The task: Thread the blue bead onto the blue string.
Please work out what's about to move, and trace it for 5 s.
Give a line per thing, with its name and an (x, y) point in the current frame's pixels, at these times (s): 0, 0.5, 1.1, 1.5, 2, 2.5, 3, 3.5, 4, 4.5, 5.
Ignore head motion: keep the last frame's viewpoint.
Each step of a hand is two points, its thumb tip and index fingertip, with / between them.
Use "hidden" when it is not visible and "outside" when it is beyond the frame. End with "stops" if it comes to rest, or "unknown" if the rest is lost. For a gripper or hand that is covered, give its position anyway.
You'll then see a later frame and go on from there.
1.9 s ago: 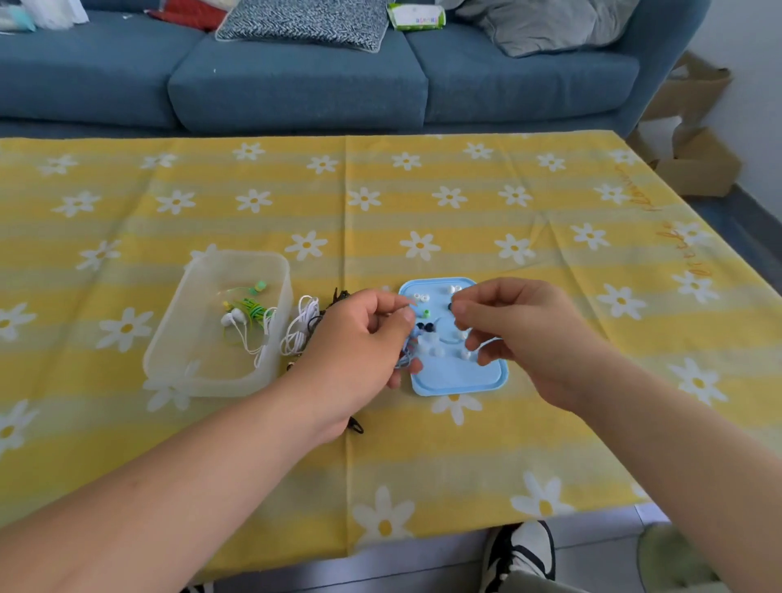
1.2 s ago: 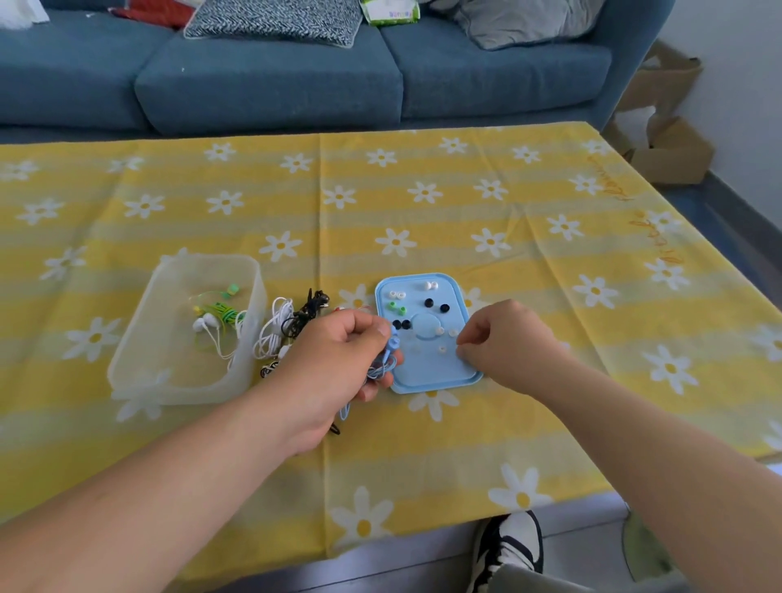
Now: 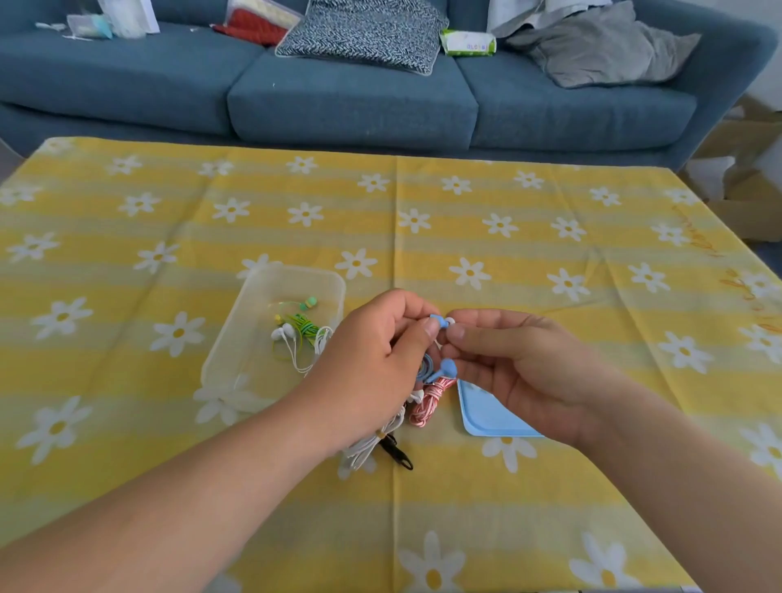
blue earphones: (431, 361) (426, 354) (423, 348) (429, 348) (425, 349) (429, 347) (431, 350) (431, 356) (428, 355) (426, 351) (406, 334)
translucent white ear tip: (451, 322) (443, 313) (439, 306) (443, 307) (438, 307) (447, 303) (452, 309) (450, 313) (442, 311) (442, 310) hidden
left hand: (431, 322)/(441, 323) (432, 313)/(438, 317) (425, 310)/(435, 310) (430, 313)/(437, 311) (430, 309)/(435, 310) (432, 314)/(440, 312) (434, 314)/(445, 313) (434, 320)/(441, 319) (433, 315)/(438, 316) (427, 314)/(439, 309) (418, 284)/(430, 278)
right hand: (458, 342)/(442, 330) (449, 338)/(434, 325) (448, 315)/(436, 314) (452, 318)/(434, 312) (447, 320)/(435, 325) (453, 324)/(447, 316) (457, 326)/(445, 317) (452, 326)/(442, 332) (450, 326)/(438, 330) (468, 334)/(448, 309) (436, 381)/(440, 307)

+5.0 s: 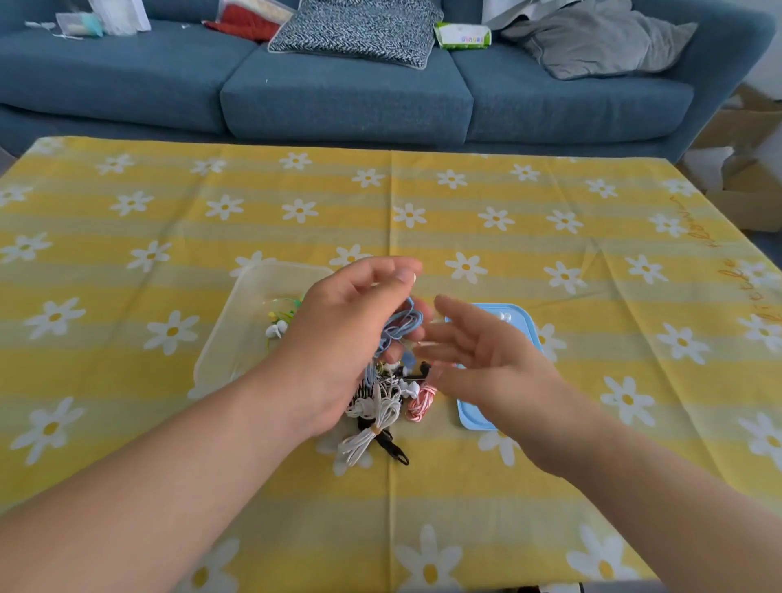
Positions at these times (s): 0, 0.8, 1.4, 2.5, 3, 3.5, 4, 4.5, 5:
blue earphones: (398, 328) (428, 369) (471, 400) (434, 349) (437, 351) (435, 348) (438, 351) (433, 360) (431, 348)
translucent white ear tip: hidden hidden (531, 392) (456, 312) (453, 315) (446, 312) (457, 310) (450, 326) (445, 313)
left hand: (410, 277)/(422, 271) (434, 333)/(443, 337) (484, 371)/(489, 366) (434, 319)/(441, 309) (438, 320)/(441, 313) (441, 317)/(439, 309) (439, 326)/(444, 314) (437, 332)/(444, 323) (432, 320)/(439, 288)
right hand: (430, 375)/(434, 301) (456, 336)/(457, 346) (569, 322)/(564, 346) (467, 327)/(447, 317) (469, 336)/(453, 326) (460, 327)/(449, 318) (465, 333)/(457, 324) (458, 336)/(450, 339) (466, 334)/(453, 322)

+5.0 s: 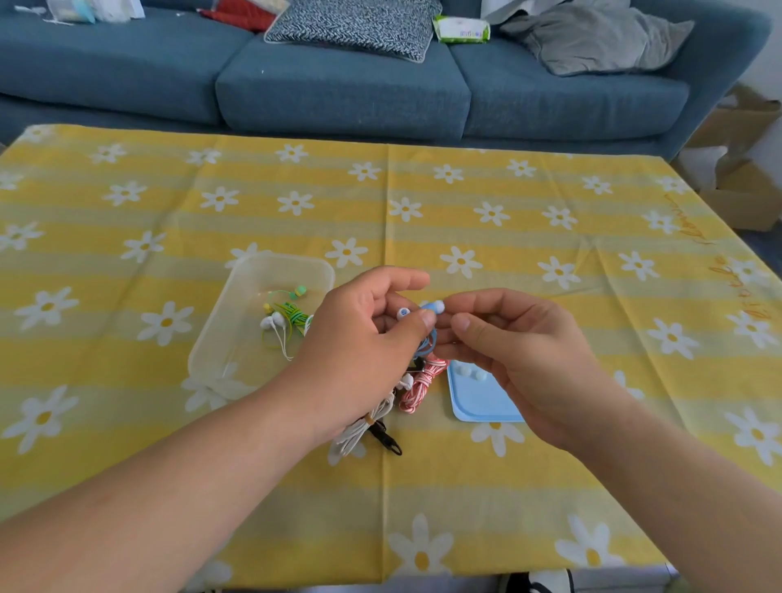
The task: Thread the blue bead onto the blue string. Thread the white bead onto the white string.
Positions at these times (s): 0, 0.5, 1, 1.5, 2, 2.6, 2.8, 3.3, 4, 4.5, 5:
blue earphones: (425, 340) (289, 317) (274, 333) (260, 348) stops
white earphones with yellow band: (364, 425) (364, 425) (364, 425) (368, 399) (374, 365) (366, 361) (367, 362) (357, 376) (389, 360) (409, 387) (438, 397)
translucent white ear tip: (403, 313) (271, 289) (267, 309) (264, 327) stops
translucent white ear tip: (439, 306) (292, 280) (285, 308) (279, 333) stops
left hand: (426, 313)/(433, 281) (289, 284)/(301, 270) (313, 298)/(309, 303) (379, 395)/(390, 388) (378, 350)/(418, 323) (377, 331)/(424, 303) (374, 335)/(413, 318) (408, 309)/(398, 309) (412, 317)/(410, 310) (445, 324)/(447, 321) (466, 348)/(467, 341)
right hand: (459, 327)/(447, 315) (372, 311)/(343, 285) (390, 318)/(370, 313) (434, 378)/(436, 407) (426, 379)/(410, 333) (418, 335)/(390, 329) (417, 341)/(387, 307) (423, 343)/(411, 318) (432, 332)/(426, 338) (447, 356)/(447, 344) (551, 350)/(541, 344)

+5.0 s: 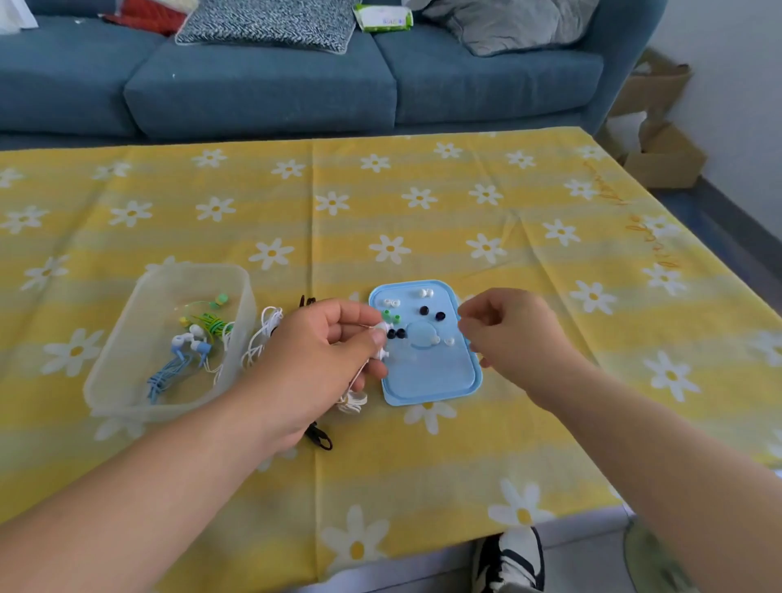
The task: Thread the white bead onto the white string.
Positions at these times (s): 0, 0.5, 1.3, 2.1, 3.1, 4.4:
white earphones with yellow band: (358, 385) (346, 386) (343, 334) (347, 338) (346, 381) (315, 358)
white ear tip: (448, 341) (419, 328) (359, 302) (359, 302) (374, 306) (326, 279)
white ear tip: (436, 340) (436, 340) hidden hidden hidden (364, 293)
left hand: (380, 333)/(382, 326) (371, 330)/(373, 323) (348, 313)/(347, 305) (350, 311)/(350, 304) (364, 316)/(364, 308) (341, 304)/(336, 278)
right hand: (471, 323)/(462, 319) (453, 321)/(448, 326) (367, 318)/(361, 313) (370, 313)/(367, 312) (434, 326)/(388, 301) (367, 308)/(363, 301)

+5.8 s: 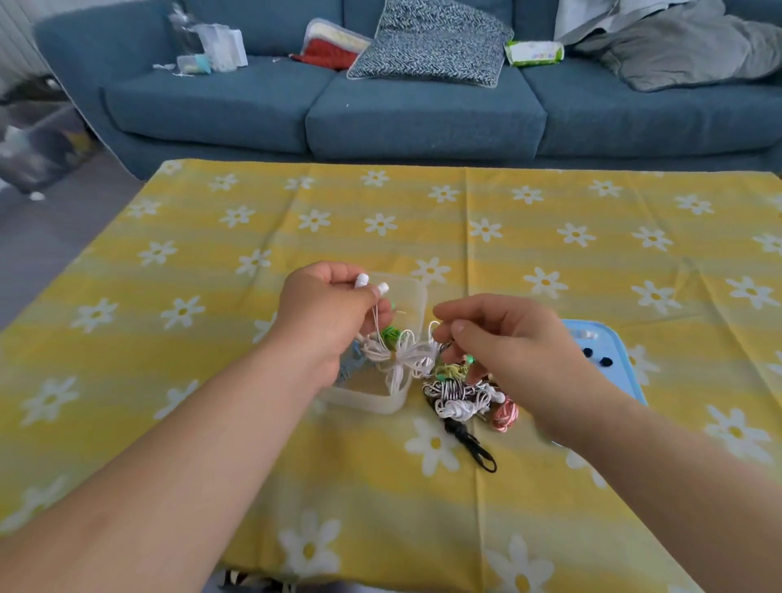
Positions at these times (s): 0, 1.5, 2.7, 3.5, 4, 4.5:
white earphones with flat cable: (458, 408) hidden (494, 372) (515, 370) (517, 370) (525, 375)
left hand: (381, 291)/(365, 275) (481, 393)/(494, 388) (521, 326)/(529, 328) (523, 339)/(530, 325) (526, 329)/(535, 307) (533, 328)/(536, 311)
right hand: (463, 329)/(439, 315) (559, 383)/(543, 399) (545, 353)/(522, 342) (534, 355)/(536, 346) (536, 361)/(536, 339) (547, 357)/(548, 353)

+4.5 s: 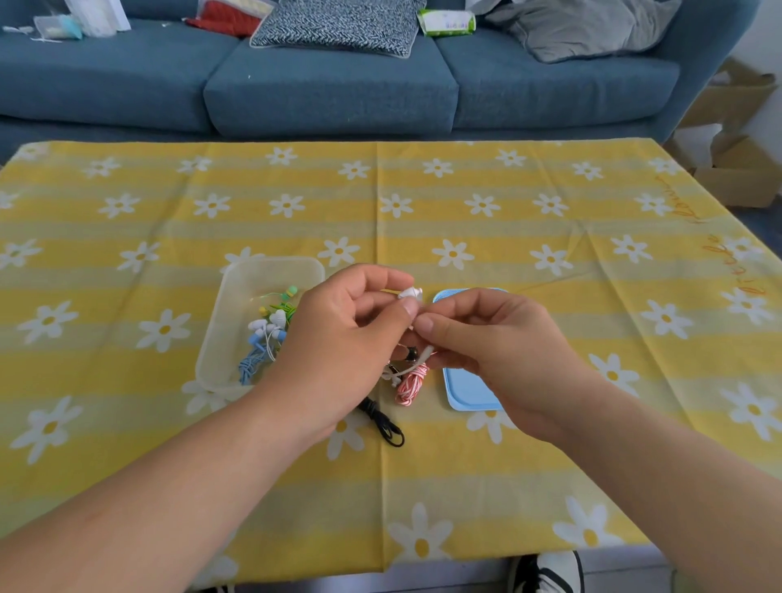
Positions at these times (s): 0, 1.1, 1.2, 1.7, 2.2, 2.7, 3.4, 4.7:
white earphones with flat cable: (407, 348) (422, 380) (423, 384) (412, 381) (411, 347) (409, 342) (408, 341) (384, 343)
clear ear tip: hidden (480, 367) (480, 367) (459, 337) (432, 299) (431, 296) (428, 297) (400, 282)
left hand: (411, 301)/(412, 284) (438, 332)/(437, 328) (438, 341)/(439, 336) (429, 341)/(431, 336) (420, 314)/(415, 308) (417, 307)/(416, 298) (415, 304)/(415, 294) (393, 291)/(389, 285)
right hand: (426, 328)/(429, 324) (508, 331)/(501, 328) (505, 349)/(500, 349) (479, 348)/(474, 353) (442, 307)/(429, 306) (439, 307)/(426, 307) (439, 309)/(427, 305) (443, 317)/(422, 290)

